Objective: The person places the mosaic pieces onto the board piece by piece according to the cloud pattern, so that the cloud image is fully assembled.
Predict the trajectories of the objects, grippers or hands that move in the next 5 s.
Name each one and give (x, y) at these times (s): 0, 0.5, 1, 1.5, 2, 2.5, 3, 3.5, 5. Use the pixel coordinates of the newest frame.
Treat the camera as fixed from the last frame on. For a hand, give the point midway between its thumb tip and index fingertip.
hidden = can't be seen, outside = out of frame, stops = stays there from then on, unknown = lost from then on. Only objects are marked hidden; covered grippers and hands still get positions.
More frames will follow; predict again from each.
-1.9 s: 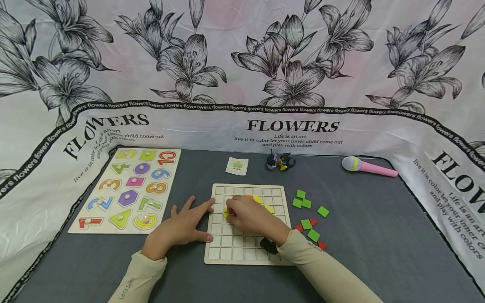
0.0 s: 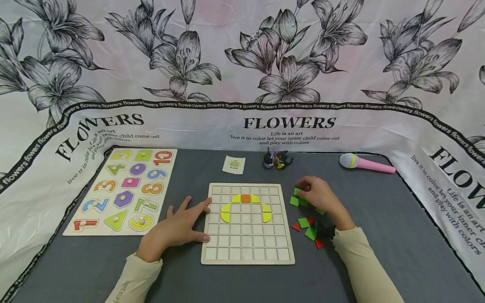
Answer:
green square tile: (297, 192) (299, 191) (283, 188) (256, 195) (237, 206) stops
right hand: (299, 189) (301, 190) (288, 185) (262, 192) (242, 202) (239, 203) (239, 204) (248, 205) (297, 197)

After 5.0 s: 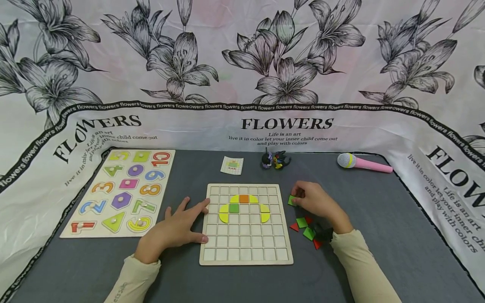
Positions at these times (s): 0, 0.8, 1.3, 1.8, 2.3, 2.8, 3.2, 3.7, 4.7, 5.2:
green square tile: (293, 200) (269, 196) (249, 204) (242, 209) stops
green square tile: (302, 203) (302, 203) (302, 203) (302, 203) (302, 203) (302, 203) (302, 203) (302, 203) (276, 198) (255, 207)
right hand: (295, 198) (274, 193) (252, 201) (246, 205) (246, 205) (258, 202) (285, 197) (302, 201) (282, 196) (259, 204)

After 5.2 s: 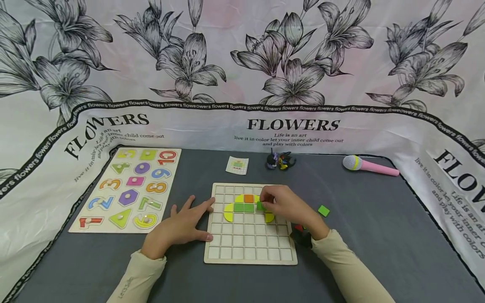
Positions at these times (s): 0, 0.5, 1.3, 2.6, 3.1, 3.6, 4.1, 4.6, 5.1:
green square tile: (324, 210) (324, 210) (324, 210) (322, 207) (301, 199) (280, 200) (262, 210) (259, 219) (259, 219)
right hand: (265, 204) (262, 205) (274, 201) (324, 207) (306, 197) (286, 198) (267, 209) (263, 216) (262, 216)

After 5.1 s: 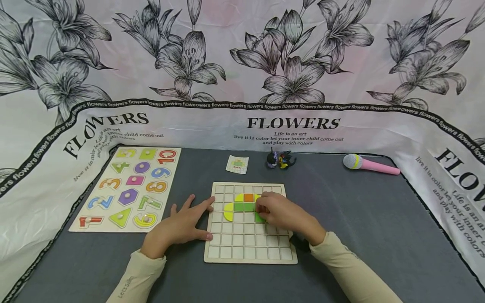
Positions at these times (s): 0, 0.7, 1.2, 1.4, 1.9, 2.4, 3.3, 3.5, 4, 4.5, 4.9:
green square tile: hidden hidden (307, 221) (306, 222) (301, 218) (283, 213) (252, 212) (250, 212) (248, 216) stops
right hand: (263, 215) (285, 208) (304, 218) (306, 222) (301, 216) (284, 210) (256, 210) (253, 210) (252, 212) (253, 214) (257, 215)

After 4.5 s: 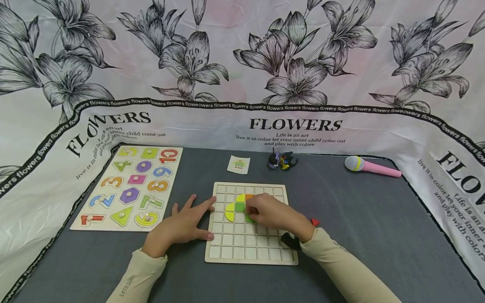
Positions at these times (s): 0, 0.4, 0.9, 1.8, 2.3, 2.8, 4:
green square tile: (315, 236) (315, 236) (315, 236) (314, 233) (307, 222) (285, 213) (240, 215)
right hand: (254, 215) (258, 215) (292, 217) (315, 233) (307, 220) (287, 211) (245, 212)

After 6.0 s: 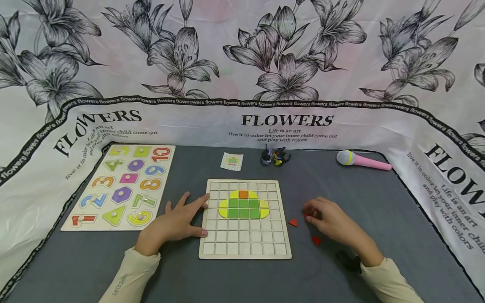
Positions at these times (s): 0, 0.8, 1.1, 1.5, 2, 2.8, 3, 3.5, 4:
red triangle tile: (308, 218) (299, 215) (281, 213) (262, 215) (244, 218) (232, 227) stops
right hand: (306, 214) (301, 211) (284, 210) (265, 211) (246, 216) (235, 223) (235, 223) (239, 221) (272, 212)

